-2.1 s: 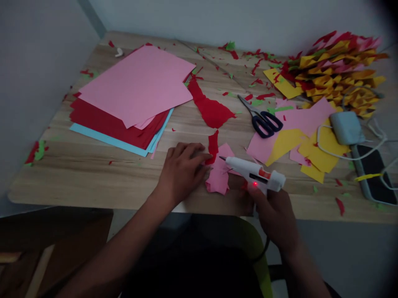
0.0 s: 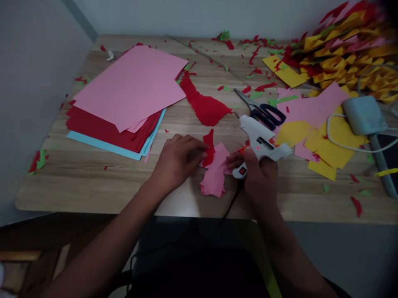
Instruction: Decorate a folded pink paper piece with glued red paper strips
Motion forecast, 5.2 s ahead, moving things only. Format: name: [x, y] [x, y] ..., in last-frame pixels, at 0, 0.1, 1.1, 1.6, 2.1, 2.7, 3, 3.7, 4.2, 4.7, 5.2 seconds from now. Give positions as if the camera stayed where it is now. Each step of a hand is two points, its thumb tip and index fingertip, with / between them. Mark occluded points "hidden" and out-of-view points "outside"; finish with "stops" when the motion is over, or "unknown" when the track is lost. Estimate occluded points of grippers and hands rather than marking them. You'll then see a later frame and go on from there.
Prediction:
white hot glue gun: [259, 142] [257, 141] [257, 143] hidden outside [13, 171] [12, 169] [11, 164] stops
dark-handled scissors: [261, 110] [261, 110] [261, 110] [261, 110] [261, 110] [253, 113] [252, 112] [241, 112] [257, 94] [246, 110] [253, 106]
large red paper scrap: [206, 106] [206, 106] [206, 106] [206, 106] [206, 106] [206, 106] [206, 106] [209, 104] [203, 94] [217, 105] [226, 115]
left hand: [203, 155]/[207, 151] [205, 155]/[208, 153] [214, 153]/[211, 146] [69, 209]/[70, 158] [23, 183]/[22, 181] [29, 188]/[1, 183] [75, 148]/[78, 154] [200, 103]/[201, 92] [195, 95]/[183, 75] [212, 100]/[197, 77] [217, 96]/[210, 98]
right hand: [243, 145]/[232, 159] [242, 147]/[231, 161] [241, 148]/[232, 162] [46, 178]/[65, 83] [54, 230]/[32, 191] [254, 123]/[250, 117] [258, 116]/[257, 105] [241, 117]/[248, 110] [259, 95]/[261, 81] [229, 103]/[235, 100] [236, 104]/[244, 97]

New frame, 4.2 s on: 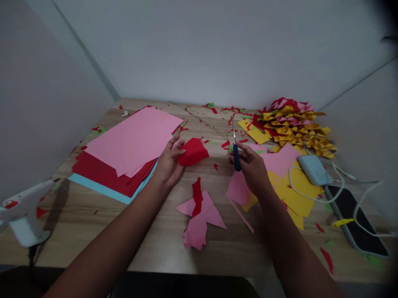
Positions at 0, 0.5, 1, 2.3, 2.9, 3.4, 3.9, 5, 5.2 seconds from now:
dark-handled scissors: [236, 149] [223, 166] [230, 162] [215, 171] [212, 174] [214, 171] [213, 176] stops
large red paper scrap: [193, 151] [202, 163] [210, 168] [187, 147] [190, 146] [188, 146] [187, 147] [190, 148] [192, 149]
left hand: [186, 154]/[179, 138] [198, 162]/[188, 143] [203, 156]/[198, 155] [181, 141]/[184, 138] [183, 141]/[184, 133] [182, 141]/[185, 138] [182, 143]/[186, 141] [185, 143]/[190, 140] [187, 144]/[191, 142]
right hand: [233, 157]/[236, 144] [209, 167]/[215, 160] [215, 164]/[223, 157] [207, 177]/[213, 163] [205, 179]/[209, 164] [208, 176]/[210, 165] [204, 182]/[209, 169] [207, 178]/[211, 166] [207, 178]/[211, 165]

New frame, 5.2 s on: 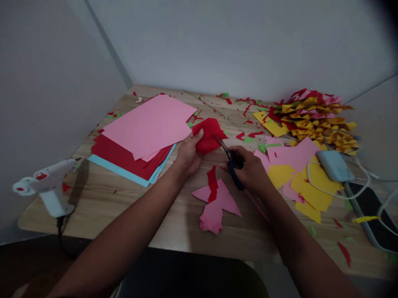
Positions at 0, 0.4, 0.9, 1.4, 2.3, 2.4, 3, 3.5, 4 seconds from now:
dark-handled scissors: [230, 161] [229, 160] [229, 160] [230, 160] [230, 158] [232, 158] [239, 150] [239, 151] [242, 156]
large red paper scrap: [208, 136] [209, 137] [206, 136] [212, 138] [211, 143] [212, 142] [189, 133] stops
short red paper strip: hidden hidden hidden hidden hidden hidden [212, 149] [213, 146] [228, 147]
left hand: [205, 129]/[209, 127] [208, 130]/[209, 130] [207, 129]/[209, 127] [211, 133]/[212, 129] [215, 138]/[215, 136] [216, 138]/[215, 137] [190, 131]/[178, 110] [208, 149]/[206, 149] [230, 152]/[224, 138]
right hand: [223, 165]/[226, 153] [222, 165]/[225, 153] [221, 165]/[226, 158] [222, 163]/[227, 155] [220, 162]/[228, 158] [221, 161]/[228, 158] [237, 156]/[241, 146] [244, 158]/[243, 147] [235, 148]/[232, 146]

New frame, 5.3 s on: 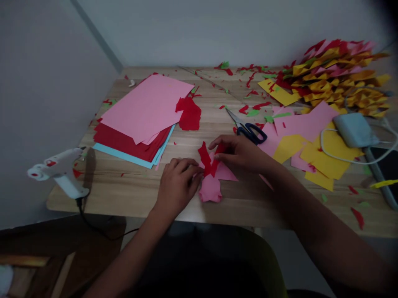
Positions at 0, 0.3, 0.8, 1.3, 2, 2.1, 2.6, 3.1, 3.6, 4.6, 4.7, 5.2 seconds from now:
dark-handled scissors: [244, 128] [244, 128] [244, 128] [239, 131] [232, 133] [229, 134] [229, 136] [225, 139] [236, 136] [234, 143] [236, 139] [236, 132]
folded pink paper piece: [211, 179] [211, 179] [211, 179] [211, 179] [202, 143] [202, 142] [200, 139] [201, 143] [203, 145] [202, 149] [202, 149] [206, 149]
red paper strip with pointed end: [205, 158] [205, 159] [204, 158] [209, 158] [206, 131] [204, 130] [202, 129] [205, 133] stops
short red paper strip: [217, 159] [215, 160] [215, 161] [217, 160] [217, 135] [215, 135] [212, 133] [214, 137] [215, 136] [211, 141] stops
left hand: [199, 175]/[202, 172] [203, 172]/[207, 171] [207, 175]/[212, 173] [205, 154]/[203, 146] [211, 135]/[205, 113] [209, 134]/[202, 109] [205, 123]/[201, 120] [207, 125]/[207, 126] [207, 124]/[206, 128] [205, 130]/[204, 117] stops
right hand: [214, 158]/[209, 152] [213, 160]/[207, 154] [219, 151]/[215, 144] [243, 139]/[244, 128] [224, 143]/[232, 127] [223, 144]/[229, 128] [226, 144]/[228, 129] [225, 141]/[223, 132] [226, 141]/[230, 130] [228, 147]/[227, 137] [228, 145]/[231, 136] [234, 139]/[234, 125]

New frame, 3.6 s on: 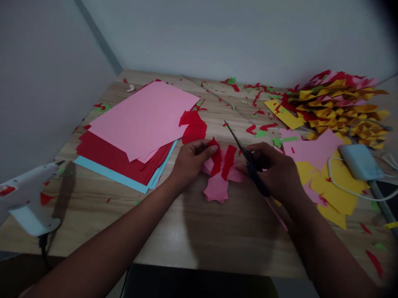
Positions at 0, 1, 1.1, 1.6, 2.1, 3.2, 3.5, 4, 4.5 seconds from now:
white hot glue gun: [24, 194] [24, 194] [24, 194] [24, 194] [24, 194] [24, 194] [30, 197] [219, 201] [276, 218]
dark-handled scissors: [249, 161] [245, 167] [247, 163] [246, 153] [247, 149] [254, 150] stops
folded pink paper piece: [219, 177] [215, 178] [214, 177] [217, 175] [218, 179] [215, 192] stops
red paper strip with pointed end: [216, 158] [212, 158] [213, 158] [214, 157] [214, 164] [204, 184] stops
short red paper strip: [228, 161] [221, 165] [221, 163] [223, 164] [225, 168] [220, 173] stops
left hand: [221, 147]/[217, 150] [216, 151]/[215, 137] [215, 151]/[213, 136] [213, 151]/[213, 135] [206, 174]/[214, 173] [120, 219]/[114, 202] [48, 215]/[30, 207] [183, 241]/[161, 224] [219, 174]/[222, 169]
right hand: [238, 166]/[243, 154] [239, 172]/[238, 160] [239, 170]/[242, 158] [244, 162]/[246, 146] [249, 157]/[251, 144] [231, 170]/[225, 165] [230, 171]/[225, 167] [179, 245]/[173, 210] [258, 220]/[253, 233]

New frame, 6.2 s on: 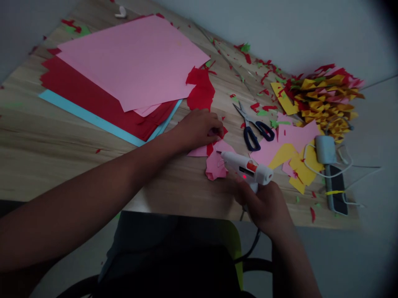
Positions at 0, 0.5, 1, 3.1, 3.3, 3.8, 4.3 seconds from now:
white hot glue gun: [247, 170] [296, 167] [97, 50] [38, 118] stops
short red paper strip: [221, 134] [221, 135] [221, 135] [240, 126] [248, 128] [248, 126] [244, 118]
left hand: [219, 136]/[218, 135] [227, 116]/[225, 117] [133, 134]/[125, 114] [171, 157]/[172, 144] [214, 134]/[216, 131] [237, 134]/[230, 135] [242, 121]/[233, 128]
right hand: [236, 177]/[239, 193] [275, 174]/[257, 167] [92, 160]/[145, 63] [235, 128]/[234, 120] [237, 129]/[238, 121] [239, 122]/[247, 116] [251, 115]/[237, 133]

